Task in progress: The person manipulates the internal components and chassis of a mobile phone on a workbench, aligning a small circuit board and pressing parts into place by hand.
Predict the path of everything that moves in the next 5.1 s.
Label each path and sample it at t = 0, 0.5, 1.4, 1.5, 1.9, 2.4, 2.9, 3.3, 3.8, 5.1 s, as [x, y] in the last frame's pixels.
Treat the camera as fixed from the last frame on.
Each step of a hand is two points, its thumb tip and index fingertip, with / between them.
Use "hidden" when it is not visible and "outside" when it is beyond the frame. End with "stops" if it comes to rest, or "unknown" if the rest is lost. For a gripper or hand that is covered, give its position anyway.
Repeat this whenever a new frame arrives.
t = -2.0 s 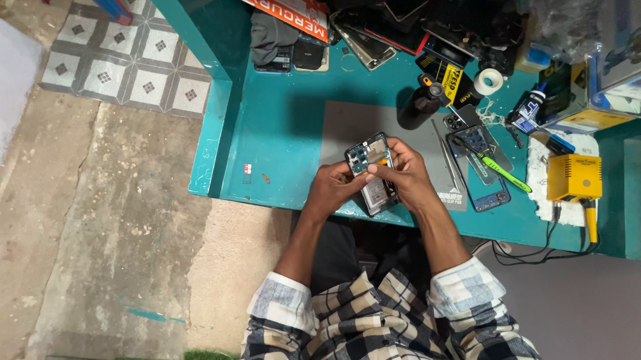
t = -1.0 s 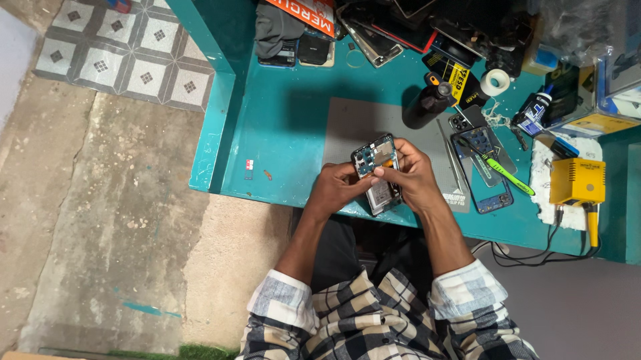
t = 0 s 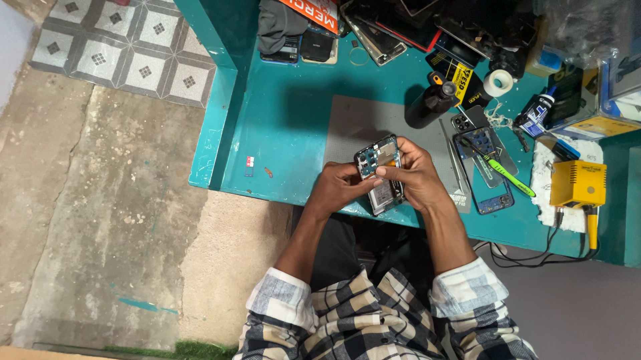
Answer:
opened smartphone with exposed circuit board: [381, 175] [380, 175] [378, 170] [380, 169] [388, 168] [386, 166] [381, 159] [383, 155] stops
left hand: [378, 182]/[374, 181] [376, 181]/[373, 180] [373, 174]/[375, 166] [374, 175]/[375, 164] [337, 145]/[331, 129] [357, 159]/[349, 126] [351, 175]/[344, 128] [357, 172]/[346, 128] stops
right hand: [379, 170]/[382, 150] [377, 168]/[382, 150] [374, 160]/[375, 136] [374, 160]/[374, 133] [378, 166]/[375, 138] [368, 167]/[360, 133] [378, 185]/[385, 126] [385, 177]/[373, 147] [376, 177]/[372, 159] [363, 178]/[375, 163]

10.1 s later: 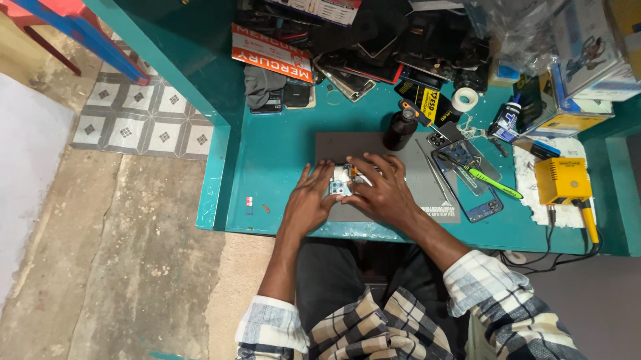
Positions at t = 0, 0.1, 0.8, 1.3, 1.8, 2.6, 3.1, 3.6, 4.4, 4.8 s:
opened smartphone with exposed circuit board: [367, 180] [366, 181] [367, 181] [365, 182] [368, 186] [369, 187] [366, 189] [362, 206] [358, 191] [355, 190]
left hand: [341, 197]/[331, 164] [341, 197]/[330, 164] [340, 198]/[330, 165] [341, 199]/[329, 165] [343, 202]/[334, 163] [344, 203]/[334, 163] [335, 184]/[332, 166] [342, 180]/[344, 173] stops
right hand: [344, 205]/[353, 187] [344, 205]/[354, 189] [344, 206]/[354, 193] [349, 203]/[352, 178] [355, 192]/[355, 167] [354, 192]/[350, 171] [352, 189]/[352, 167] [348, 200]/[351, 181] [365, 169]/[363, 166] [357, 177]/[358, 164]

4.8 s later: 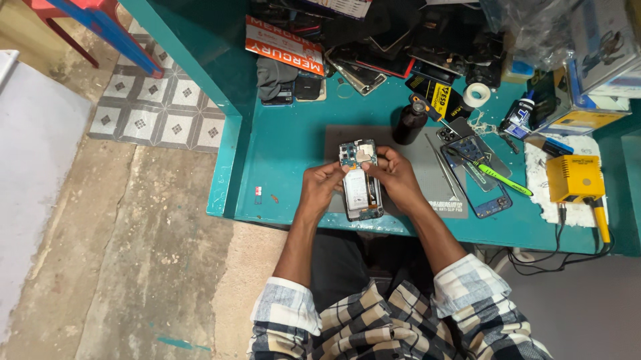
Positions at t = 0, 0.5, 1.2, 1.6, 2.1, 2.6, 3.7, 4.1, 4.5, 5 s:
left hand: [346, 168]/[352, 164] [345, 165]/[351, 164] [343, 165]/[349, 163] [343, 166]/[350, 162] [343, 166]/[350, 161] [343, 167]/[350, 160] [363, 186]/[346, 151] [361, 170]/[348, 154] [360, 168]/[348, 154] [359, 164]/[348, 153]
right hand: [364, 167]/[365, 154] [367, 181]/[368, 151] [366, 176]/[365, 168] [365, 168]/[362, 167] [368, 164]/[362, 165] [368, 160]/[363, 163] [364, 158]/[358, 160] [365, 161]/[357, 162] stops

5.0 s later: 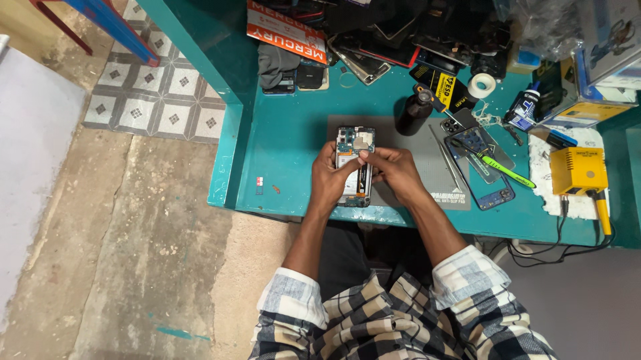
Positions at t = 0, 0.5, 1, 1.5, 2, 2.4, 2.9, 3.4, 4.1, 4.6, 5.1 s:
opened smartphone with exposed circuit board: [355, 167] [354, 168] [354, 171] [354, 174] [360, 168] [370, 160] stops
left hand: [362, 157]/[351, 146] [362, 160]/[351, 146] [361, 164]/[352, 148] [360, 166]/[352, 148] [368, 168]/[353, 135] [361, 191]/[360, 161] [360, 191]/[361, 160] [365, 192]/[369, 169] [364, 192]/[369, 168] [362, 191]/[365, 167] [361, 190]/[362, 167]
right hand: [365, 153]/[359, 159] [364, 154]/[360, 159] [362, 154]/[362, 163] [368, 158]/[364, 165] [375, 150]/[370, 159] [389, 144]/[380, 148] [386, 145]/[379, 149] [387, 148]/[380, 150] [387, 147]/[379, 152] [387, 148]/[377, 146] [384, 148]/[375, 148]

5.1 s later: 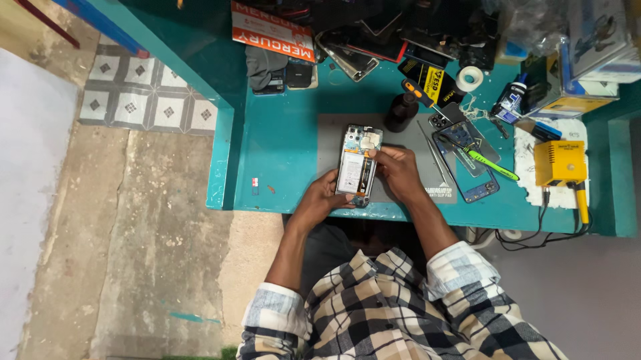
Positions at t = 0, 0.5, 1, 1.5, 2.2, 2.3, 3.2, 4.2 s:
opened smartphone with exposed circuit board: [359, 166] [357, 169] [359, 168] [346, 167] [348, 182] [349, 184] [349, 191] [351, 204]
left hand: [351, 196]/[352, 171] [351, 198]/[352, 174] [352, 200]/[352, 168] [343, 166]/[364, 168] [324, 153]/[365, 162] [326, 154]/[368, 167] [344, 166]/[369, 177] [352, 178]/[367, 171]
right hand: [372, 152]/[364, 151] [371, 156]/[363, 157] [374, 156]/[366, 156] [359, 171]/[351, 164] [370, 168]/[357, 153] [372, 167]/[355, 153] [364, 172]/[353, 146] [371, 187]/[356, 162]

